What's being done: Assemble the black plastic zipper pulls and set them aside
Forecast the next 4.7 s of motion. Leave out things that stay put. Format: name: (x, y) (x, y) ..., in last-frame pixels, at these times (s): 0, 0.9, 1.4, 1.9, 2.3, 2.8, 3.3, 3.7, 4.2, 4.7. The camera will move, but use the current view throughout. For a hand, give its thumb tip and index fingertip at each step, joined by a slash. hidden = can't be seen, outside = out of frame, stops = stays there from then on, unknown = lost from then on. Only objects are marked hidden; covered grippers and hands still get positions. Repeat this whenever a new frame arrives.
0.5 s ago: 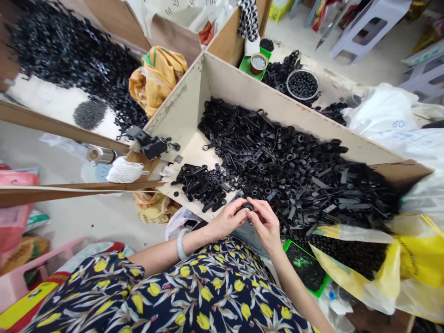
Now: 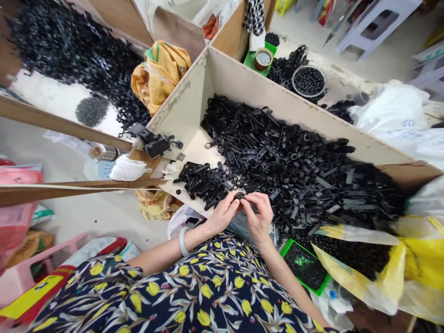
black plastic zipper pull: (239, 196) (245, 204) (209, 193) hidden hidden hidden hidden hidden hidden hidden
black plastic zipper pull: hidden hidden hidden hidden (230, 189) (237, 191) (228, 193) (239, 199) (245, 206) (247, 207)
small round black plastic insert: hidden hidden hidden hidden hidden hidden hidden (257, 195) (254, 200) (253, 204)
left hand: (240, 200)/(244, 196) (249, 206)/(252, 204) (211, 192)/(214, 194) (210, 183)/(209, 178) (232, 188)/(232, 186) (242, 183)/(245, 185) (234, 185)/(237, 187) (247, 189)/(252, 192) (249, 205)/(258, 205) (257, 216)/(262, 209)
right hand: (244, 202)/(245, 199) (251, 209)/(251, 207) (238, 199)/(236, 196) (228, 172)/(233, 175) (232, 194)/(234, 202) (265, 180)/(267, 178) (264, 181)/(264, 178) (264, 196)/(260, 190) (263, 206)/(256, 198) (263, 210)/(256, 203)

